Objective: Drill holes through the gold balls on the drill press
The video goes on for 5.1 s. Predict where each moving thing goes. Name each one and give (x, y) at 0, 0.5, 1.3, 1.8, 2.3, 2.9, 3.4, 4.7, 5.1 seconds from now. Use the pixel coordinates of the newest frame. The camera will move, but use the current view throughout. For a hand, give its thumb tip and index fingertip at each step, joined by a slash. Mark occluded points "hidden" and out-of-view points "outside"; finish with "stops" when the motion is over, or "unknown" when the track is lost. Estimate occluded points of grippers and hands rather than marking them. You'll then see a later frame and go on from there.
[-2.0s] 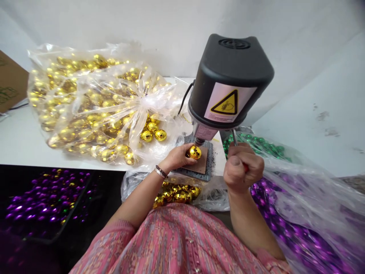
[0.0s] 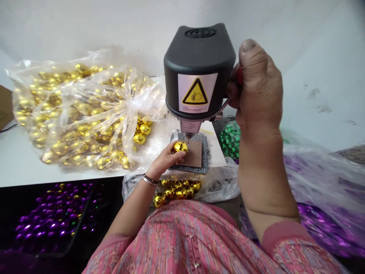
drill press lever with red knob: (242, 76) (241, 76) (237, 148) (231, 153) (237, 148) (251, 118) (252, 122) (243, 77) (244, 77)
gold ball: (181, 148) (188, 148) (189, 149) (189, 148) (189, 148) (170, 197) stops
gold ball: (139, 139) (139, 139) (139, 139) (139, 139) (139, 139) (139, 139) (143, 140) (186, 146) (187, 147)
left hand: (187, 152)/(184, 143) (190, 155)/(189, 141) (191, 155)/(190, 141) (191, 156)/(190, 143) (191, 156)/(190, 142) (155, 147)/(155, 143) (147, 145)/(142, 139) (190, 151)/(185, 141) (190, 154)/(187, 143)
right hand: (246, 37)/(238, 73) (249, 39)/(241, 72) (213, 141)/(219, 142) (212, 145)/(219, 147) (219, 140)/(221, 143) (239, 110)/(238, 113) (235, 118)/(232, 117) (247, 42)/(238, 74) (245, 45)/(241, 73)

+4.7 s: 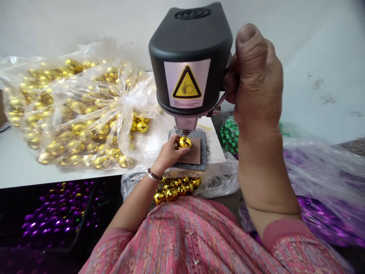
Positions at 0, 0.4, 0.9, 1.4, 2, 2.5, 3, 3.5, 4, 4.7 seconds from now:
drill press lever with red knob: (242, 65) (242, 66) (246, 83) (237, 144) (231, 151) (236, 122) (238, 110) (237, 117) (238, 117) (254, 112)
gold ball: (184, 143) (185, 144) (187, 145) (187, 145) (186, 145) (185, 146) (170, 173) hidden hidden hidden
gold ball: (143, 126) (143, 126) (143, 126) (143, 126) (143, 126) (143, 126) (143, 126) (143, 125) (170, 142) (187, 144)
left hand: (188, 147)/(183, 138) (188, 151)/(185, 140) (188, 153)/(186, 140) (188, 152)/(188, 140) (188, 154)/(188, 142) (188, 155)/(187, 140) (168, 174)/(171, 156) (146, 124)/(143, 125) (172, 144)/(174, 137) (189, 152)/(187, 137)
right hand: (246, 20)/(236, 63) (243, 24)/(239, 60) (245, 56)/(240, 80) (215, 139)/(216, 141) (213, 143)/(218, 150) (238, 114)/(228, 118) (248, 88)/(234, 100) (241, 101)/(231, 109) (240, 103)/(229, 110) (237, 107)/(229, 110)

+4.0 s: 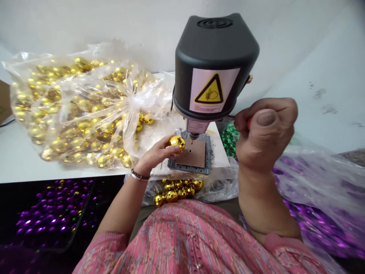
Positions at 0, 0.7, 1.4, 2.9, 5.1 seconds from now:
drill press lever with red knob: (255, 123) (273, 120) (246, 152) (254, 114) (250, 130)
gold ball: (177, 144) (194, 147) (193, 148) (160, 210) hidden
clear plastic bag of gold balls: (83, 110) (83, 110) (83, 110) (82, 114) (92, 116)
left hand: (179, 146)/(181, 139) (194, 154)/(192, 140) (194, 155)/(191, 141) (123, 158)/(117, 153) (123, 147)/(115, 141)
right hand: (260, 110)/(245, 116) (258, 114)/(245, 116) (223, 146)/(228, 149) (274, 95)/(254, 104) (257, 120)/(243, 119)

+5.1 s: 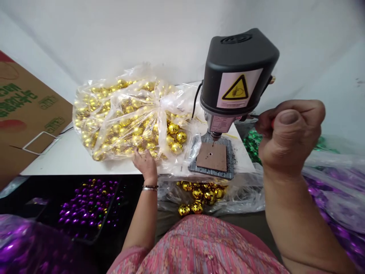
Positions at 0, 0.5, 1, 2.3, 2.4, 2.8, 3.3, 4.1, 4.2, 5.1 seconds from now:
drill press lever with red knob: (278, 123) (279, 127) hidden (296, 128) (296, 128) (294, 130) (302, 116) (289, 66) (289, 67) (298, 120)
gold ball: hidden hidden (171, 142) (205, 147) (207, 147) (209, 148) (206, 150) (206, 149) (207, 149) (212, 150)
left hand: (149, 147)/(142, 142) (182, 151)/(187, 143) (176, 146)/(177, 141) (212, 150)/(208, 144) (213, 152)/(208, 144) (211, 155)/(208, 140) (211, 155)/(206, 144) (209, 149)/(205, 144) (212, 150)/(206, 143) (216, 156)/(211, 142)
right hand: (285, 111)/(270, 115) (281, 118)/(269, 118) unknown

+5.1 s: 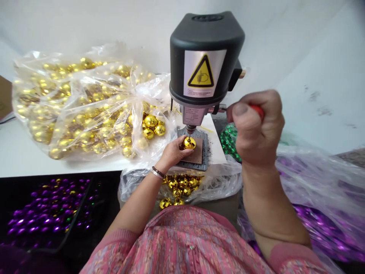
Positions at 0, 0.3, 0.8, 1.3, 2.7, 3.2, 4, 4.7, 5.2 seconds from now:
drill press lever with red knob: (255, 113) (241, 137) (235, 144) (232, 146) (247, 111) (255, 109) (253, 62) (253, 65) (242, 137)
gold ball: (160, 130) (160, 130) (160, 130) (160, 130) (162, 131) (164, 136) (181, 144) (189, 144) (189, 144)
left hand: (192, 150)/(188, 136) (192, 150)/(189, 136) (192, 151)/(188, 136) (192, 151)/(189, 139) (165, 134)/(163, 126) (167, 136)/(165, 136) (187, 145)/(183, 140) (192, 152)/(189, 135) (192, 152)/(190, 138)
right hand: (239, 100)/(236, 108) (222, 126)/(223, 129) (219, 135)/(221, 134) (219, 138)/(221, 140) (246, 96)/(239, 103) (244, 102)/(240, 107) (253, 26)/(243, 59) (257, 32)/(249, 64) (223, 131)/(222, 131)

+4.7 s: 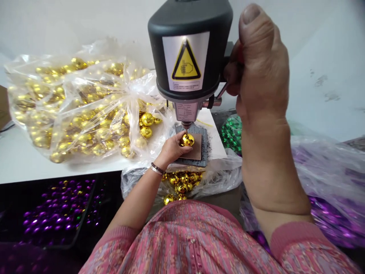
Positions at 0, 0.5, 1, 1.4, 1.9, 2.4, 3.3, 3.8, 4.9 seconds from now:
drill press lever with red knob: (246, 49) (237, 132) (232, 138) (231, 140) (231, 139) (229, 142) (227, 143) (225, 146) (220, 145)
right hand: (247, 9)/(241, 50) (217, 126)/(216, 126) (212, 132)/(215, 131) (214, 132)/(215, 131) (214, 133)/(215, 131) (215, 134)/(214, 133) (214, 136)/(214, 135) (212, 138)/(213, 138) (206, 138)/(210, 141)

